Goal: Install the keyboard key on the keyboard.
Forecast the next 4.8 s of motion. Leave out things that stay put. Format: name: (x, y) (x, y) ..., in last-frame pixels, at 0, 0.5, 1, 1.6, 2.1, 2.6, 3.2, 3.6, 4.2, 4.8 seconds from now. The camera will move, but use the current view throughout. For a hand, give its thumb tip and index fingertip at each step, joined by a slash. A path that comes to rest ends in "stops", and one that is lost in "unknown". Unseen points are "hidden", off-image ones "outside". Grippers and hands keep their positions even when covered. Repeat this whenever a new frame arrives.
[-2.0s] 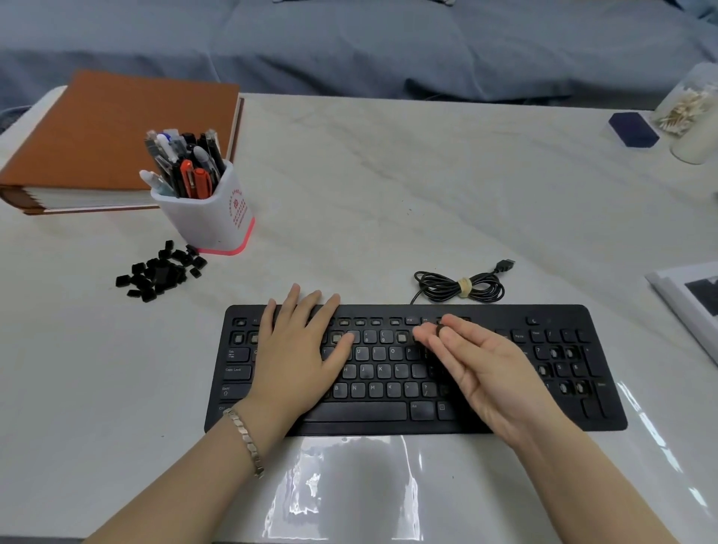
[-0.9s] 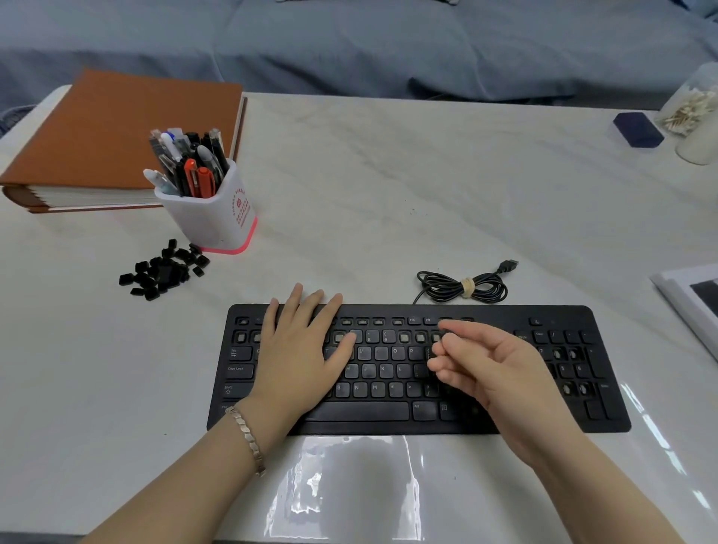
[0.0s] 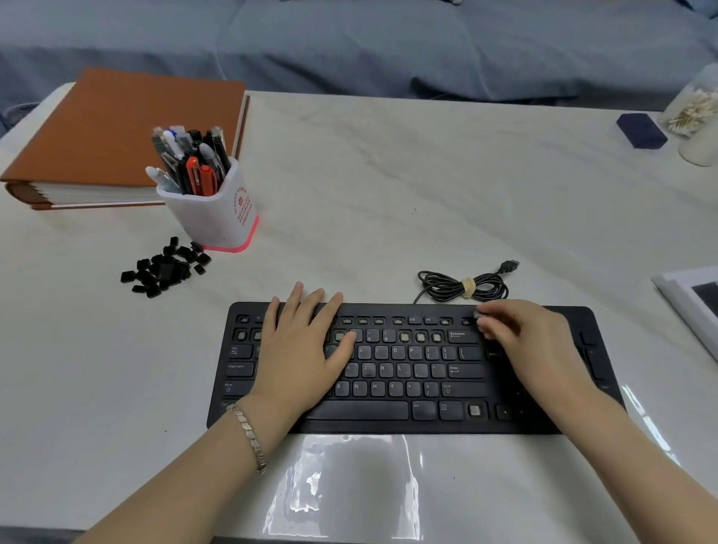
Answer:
small black keycap: (480, 314) (466, 321) (465, 321) (430, 322) stops
small black keycap: hidden hidden hidden hidden hidden (130, 313) (139, 300) (217, 324) (286, 359) (305, 375)
small black keycap: hidden hidden hidden hidden hidden (197, 269) (232, 285) (306, 327) (374, 354) hidden
left hand: (350, 331)/(337, 304) (350, 331)/(337, 304) (351, 331)/(338, 305) (342, 323)/(337, 290) (149, 300)/(142, 281) (124, 310)/(138, 315) (139, 305)/(158, 297) (209, 344)/(231, 322) (282, 368)/(291, 350) (301, 386)/(306, 374)
right hand: (478, 317)/(471, 310) (465, 320)/(460, 312) (469, 317)/(469, 316) (455, 338)/(455, 328) (275, 305)/(267, 303) (198, 268)/(203, 267) (235, 287)/(218, 282) (301, 342)/(291, 323) (368, 361)/(359, 354) (301, 388)/(294, 371)

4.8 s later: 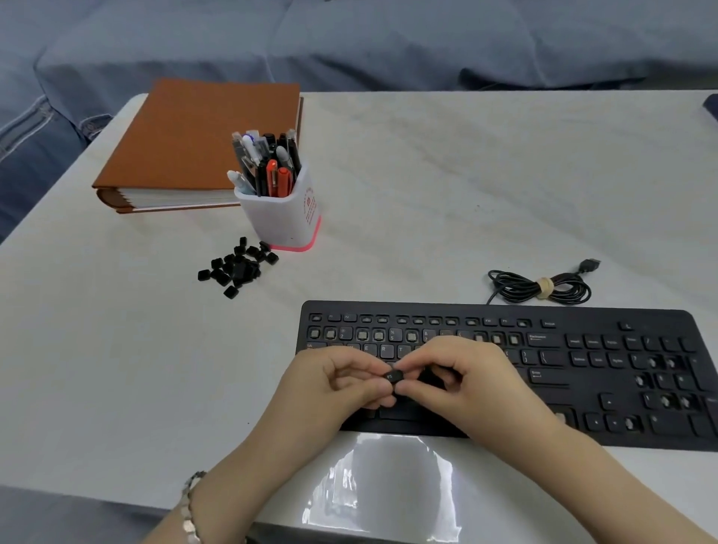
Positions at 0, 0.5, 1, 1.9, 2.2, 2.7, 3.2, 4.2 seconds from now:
small black keycap: (394, 376) (415, 350) (405, 317) (405, 323) (407, 323) (398, 322) stops
small black keycap: hidden hidden hidden hidden hidden hidden (455, 348) (406, 359)
left hand: (386, 386)/(393, 375) (339, 338)/(337, 307) (362, 317)/(334, 274) (389, 310)/(372, 290) (393, 306)/(377, 292) (398, 307)/(382, 301) (367, 336)/(385, 315) (402, 365)/(408, 346)
right hand: (392, 389)/(383, 372) (405, 356)/(408, 352) (398, 317)/(396, 313) (398, 309)/(399, 307) (405, 314)/(403, 314) (468, 324)/(444, 301) (453, 332)/(439, 348) (411, 359)/(389, 354)

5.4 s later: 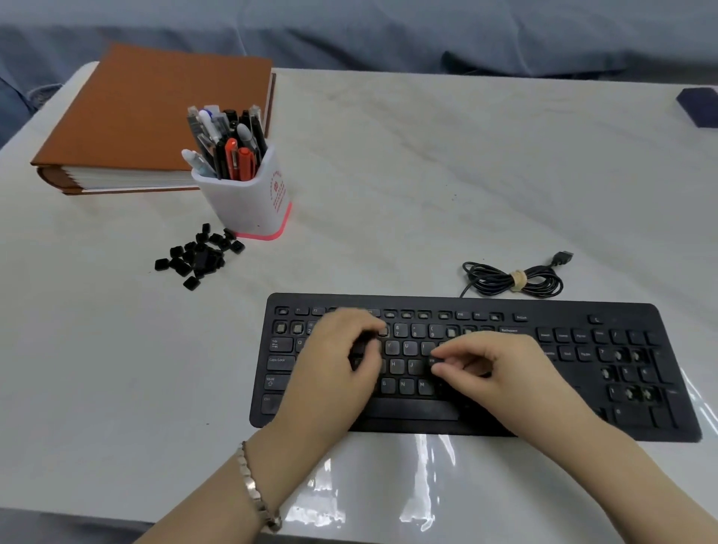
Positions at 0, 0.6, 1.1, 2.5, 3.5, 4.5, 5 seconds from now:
small black keycap: (435, 361) (410, 314) (426, 311) (425, 315) hidden hidden hidden
square black keycap: (191, 283) (191, 283) (191, 283) (191, 283) (191, 289) (155, 300) (193, 312)
small black keycap: hidden hidden hidden hidden hidden (216, 260) (268, 315)
left hand: (376, 338)/(385, 325) (379, 333)/(355, 299) (378, 333)/(354, 300) (377, 332)/(355, 299) (199, 287)/(199, 283) (142, 300)/(153, 287) (195, 327)/(197, 299)
right hand: (427, 368)/(422, 362) (405, 307)/(400, 299) (422, 306)/(420, 299) (437, 330)/(429, 310) (306, 306)/(289, 302) (228, 262)/(218, 255) (260, 312)/(237, 305)

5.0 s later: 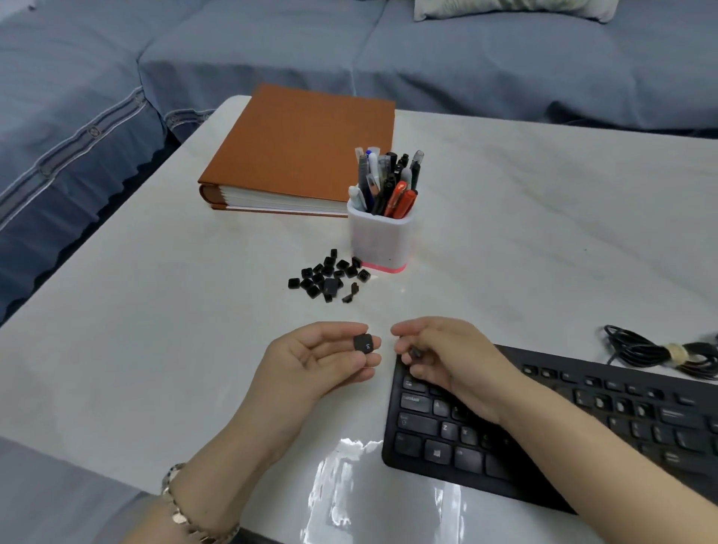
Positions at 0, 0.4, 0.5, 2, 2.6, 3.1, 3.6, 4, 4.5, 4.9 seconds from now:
square black keycap: (363, 343) (493, 402) (536, 425) outside outside outside outside outside hidden hidden
small black keycap: (415, 353) (566, 424) (594, 438) hidden hidden hidden hidden hidden hidden outside
left hand: (365, 359)/(369, 331) (466, 397)/(504, 386) (498, 415)/(538, 407) (662, 443)/(596, 398) (660, 441)/(597, 398) (656, 441)/(596, 398) (656, 442)/(598, 397) (637, 444)/(598, 397) (652, 441)/(597, 399) (650, 441)/(596, 400)
right hand: (405, 348)/(387, 339) (494, 411)/(500, 397) (520, 433)/(513, 396) outside outside outside outside outside outside outside

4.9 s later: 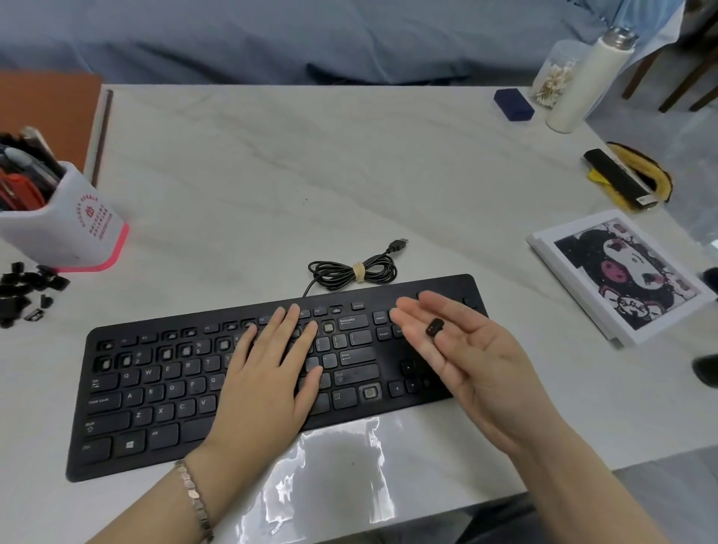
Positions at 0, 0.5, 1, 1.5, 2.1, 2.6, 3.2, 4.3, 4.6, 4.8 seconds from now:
small black keycap: (434, 328) (426, 328) (348, 344) (233, 321) (209, 318) (191, 313) (175, 332) (181, 331) stops
left hand: (318, 351)/(308, 330) (317, 350)/(309, 328) (268, 363)/(272, 327) (136, 362)/(126, 321) (135, 364)/(127, 322) (141, 362)/(131, 328) (140, 362)/(131, 327) (78, 348)/(98, 325) outside outside
right hand: (428, 330)/(413, 299) (424, 340)/(404, 309) (347, 341)/(333, 333) (240, 324)/(233, 312) (228, 320)/(207, 314) (215, 318)/(190, 314) (193, 334)/(185, 333) (176, 351)/(179, 349) (57, 332)/(51, 325) (36, 321)/(19, 300)

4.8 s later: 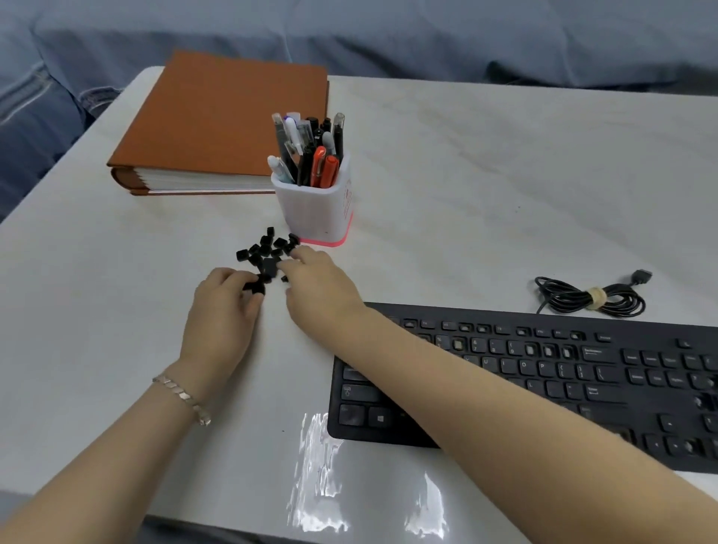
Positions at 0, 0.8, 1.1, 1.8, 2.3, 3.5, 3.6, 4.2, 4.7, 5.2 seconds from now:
square black keycap: (254, 287) (262, 292) (305, 295) (421, 351) (435, 363) (394, 372) stops
small black keycap: hidden hidden (373, 315) (468, 353) (490, 368) (466, 327) stops
left hand: (255, 294)/(256, 281) (265, 291)/(261, 300) (295, 288)/(311, 295) (402, 347)/(423, 336) (421, 370)/(427, 346) (388, 377)/(390, 358) stops
right hand: (297, 284)/(283, 262) (321, 277)/(313, 275) (372, 306)/(358, 304) (481, 370)/(459, 341) (477, 379)/(482, 361) (467, 332)/(458, 330) (465, 333)/(458, 330) (463, 328)/(457, 324) (472, 326)/(460, 323) (478, 336)/(464, 336)

